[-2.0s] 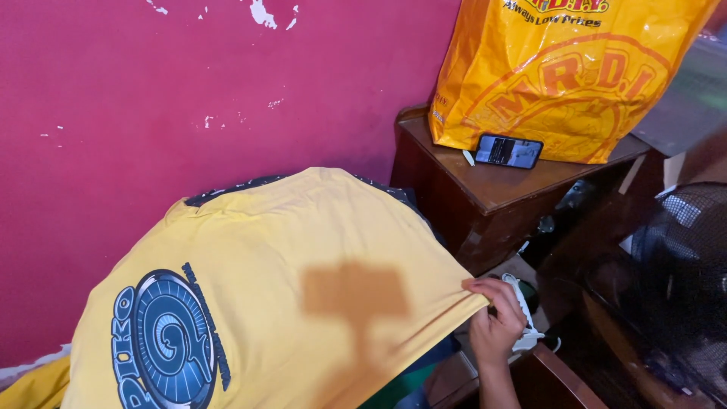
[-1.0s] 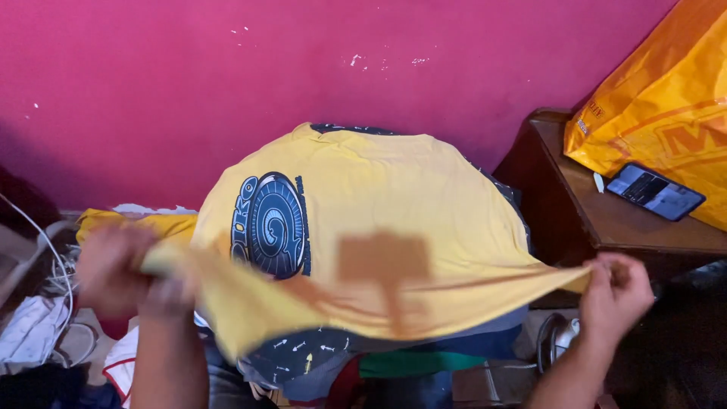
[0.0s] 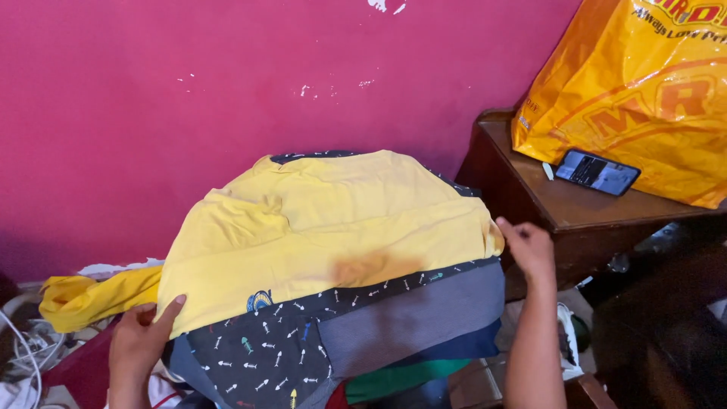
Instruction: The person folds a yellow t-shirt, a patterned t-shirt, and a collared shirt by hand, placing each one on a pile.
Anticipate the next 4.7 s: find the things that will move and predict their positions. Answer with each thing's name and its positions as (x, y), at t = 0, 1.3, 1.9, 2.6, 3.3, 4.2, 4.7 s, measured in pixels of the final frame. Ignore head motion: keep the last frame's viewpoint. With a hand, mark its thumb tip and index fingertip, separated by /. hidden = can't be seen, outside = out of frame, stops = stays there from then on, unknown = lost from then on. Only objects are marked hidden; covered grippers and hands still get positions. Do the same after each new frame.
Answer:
light yellow t-shirt: (329, 233) (326, 263) (332, 255) (330, 258) (326, 255) (328, 271) (326, 273)
left hand: (180, 299)/(155, 312) (138, 310)/(119, 301) (263, 290)/(249, 265) (266, 291)/(249, 267) (285, 197)/(290, 180) (146, 236)/(136, 224) (271, 238)/(249, 214)
right hand: (500, 221)/(504, 236) (517, 256)/(522, 247) (482, 213)/(494, 211) (475, 244)/(474, 231) (416, 175)/(407, 155) (476, 178)/(477, 178) (458, 189)/(464, 169)

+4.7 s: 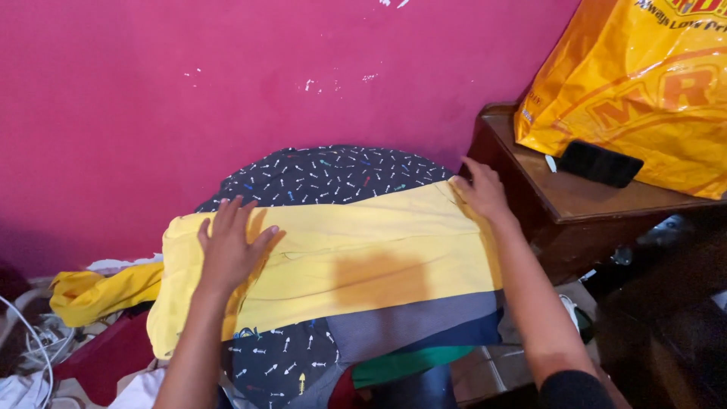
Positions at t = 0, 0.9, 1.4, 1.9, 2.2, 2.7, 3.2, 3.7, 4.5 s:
light yellow t-shirt: (329, 261) (328, 257) (315, 266) (306, 275) (304, 271) (295, 285) (296, 293) (298, 302) (298, 292)
left hand: (276, 226)/(255, 204) (292, 230)/(269, 219) (486, 292)/(475, 247) (447, 213)/(440, 207) (485, 234)/(485, 213) (356, 202)/(369, 218) (385, 244)/(363, 215) (385, 242)/(382, 240) (375, 213)/(375, 202)
right hand: (456, 178)/(461, 159) (493, 174)/(492, 173) (531, 291)/(538, 288) (522, 276)/(516, 264) (508, 222)/(484, 221) (409, 234)/(391, 222) (428, 216)/(423, 207) (414, 221)/(407, 216) (416, 218)/(408, 213)

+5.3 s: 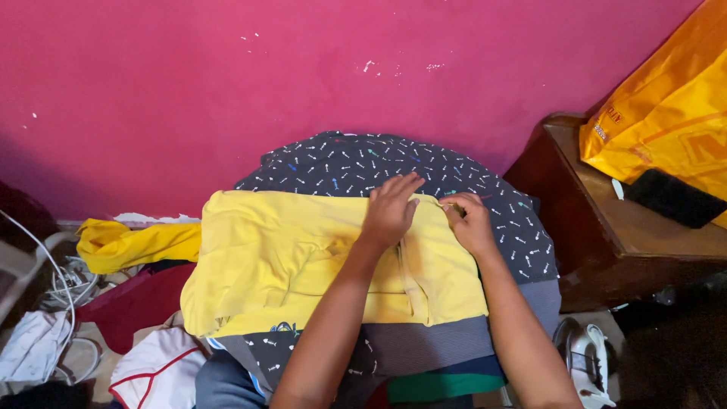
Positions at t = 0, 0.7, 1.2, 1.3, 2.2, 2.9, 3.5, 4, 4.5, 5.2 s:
light yellow t-shirt: (324, 259) (320, 249) (314, 253) (311, 250) (275, 260) (372, 246) (378, 262) (360, 259) (331, 194) (338, 252)
left hand: (414, 201)/(425, 180) (366, 295)/(369, 297) (415, 307)/(398, 267) (458, 327)/(446, 267) (272, 314)/(226, 289) (288, 303)/(276, 285) (365, 271)/(333, 231) (313, 272)/(302, 236) (314, 280)/(312, 227) (291, 269)/(296, 252)
right hand: (445, 207)/(439, 199) (445, 199)/(451, 181) (440, 232)/(446, 221) (437, 226)/(443, 213) (356, 202)/(357, 191) (450, 231)/(452, 207) (402, 198)/(395, 170) (387, 224)/(398, 242) (358, 265)/(363, 243) (399, 202)/(405, 190)

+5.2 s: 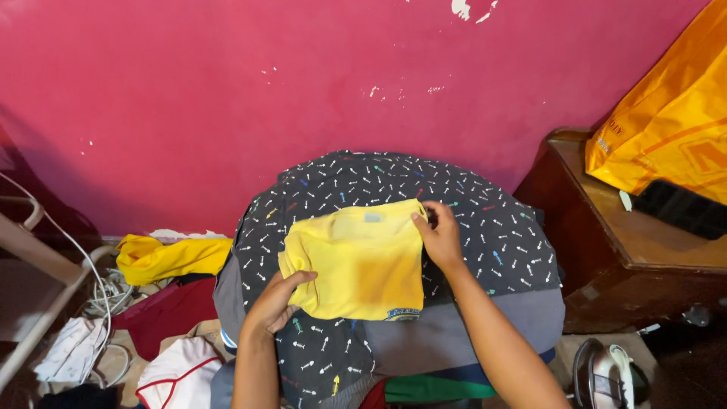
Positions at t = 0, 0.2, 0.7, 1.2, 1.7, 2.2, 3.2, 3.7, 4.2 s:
light yellow t-shirt: (358, 261) (354, 269) (57, 340) hidden hidden hidden hidden (149, 401) (149, 401)
dark fishbone-patterned shirt: (386, 187) (386, 187) (386, 187) (386, 187) (370, 246) (373, 257) (372, 257) (373, 278) (377, 269)
left hand: (315, 275)/(320, 261) (314, 276)/(317, 259) (81, 361)/(54, 346) unknown
right hand: (415, 215)/(421, 204) (417, 217)/(422, 204) (436, 219)/(437, 210) (442, 226)/(443, 220) (533, 271)/(552, 262) (550, 274)/(558, 271) (594, 311)/(563, 294) (571, 366)/(549, 340) (576, 347)/(567, 337)

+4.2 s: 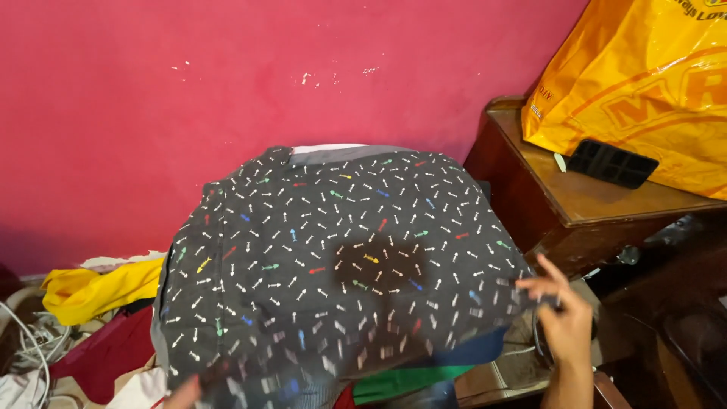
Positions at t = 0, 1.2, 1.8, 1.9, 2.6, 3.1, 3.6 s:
dark fishbone-patterned shirt: (335, 261) (332, 248) (335, 248) (329, 248) (340, 248) (344, 252) (329, 264)
left hand: outside/(166, 349) (190, 339)/(168, 307) (194, 295)/(157, 272) (202, 288)/(163, 266) (310, 225)/(320, 210) (233, 172)/(234, 176) (188, 257)/(191, 242)
right hand: (536, 305)/(528, 297) (488, 240)/(488, 222) (489, 220)/(493, 203) (485, 215)/(491, 199) (426, 174)/(420, 161) (421, 182)/(410, 170) (481, 181)/(483, 178)

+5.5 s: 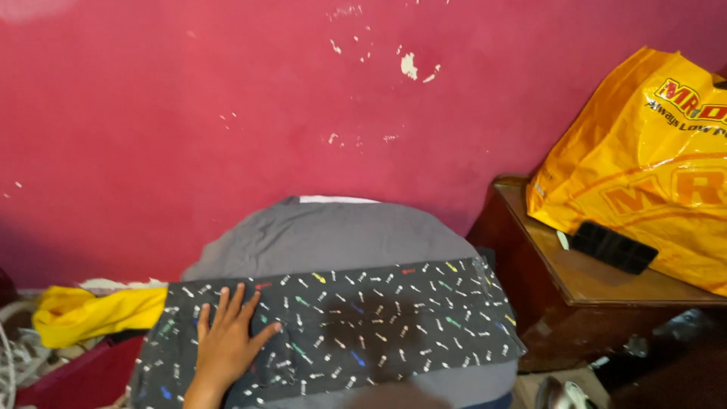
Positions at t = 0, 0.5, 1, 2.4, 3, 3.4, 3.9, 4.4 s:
dark fishbone-patterned shirt: (329, 329) (309, 347) (309, 343) (289, 352) (379, 334) (356, 339) (349, 338) (316, 344)
left hand: (277, 326)/(257, 295) outside/(460, 359) (509, 382)/(499, 322) (391, 314)/(375, 279) (387, 300)/(376, 274) (399, 319)/(380, 290) (391, 328)/(369, 271) (320, 282)/(318, 275)

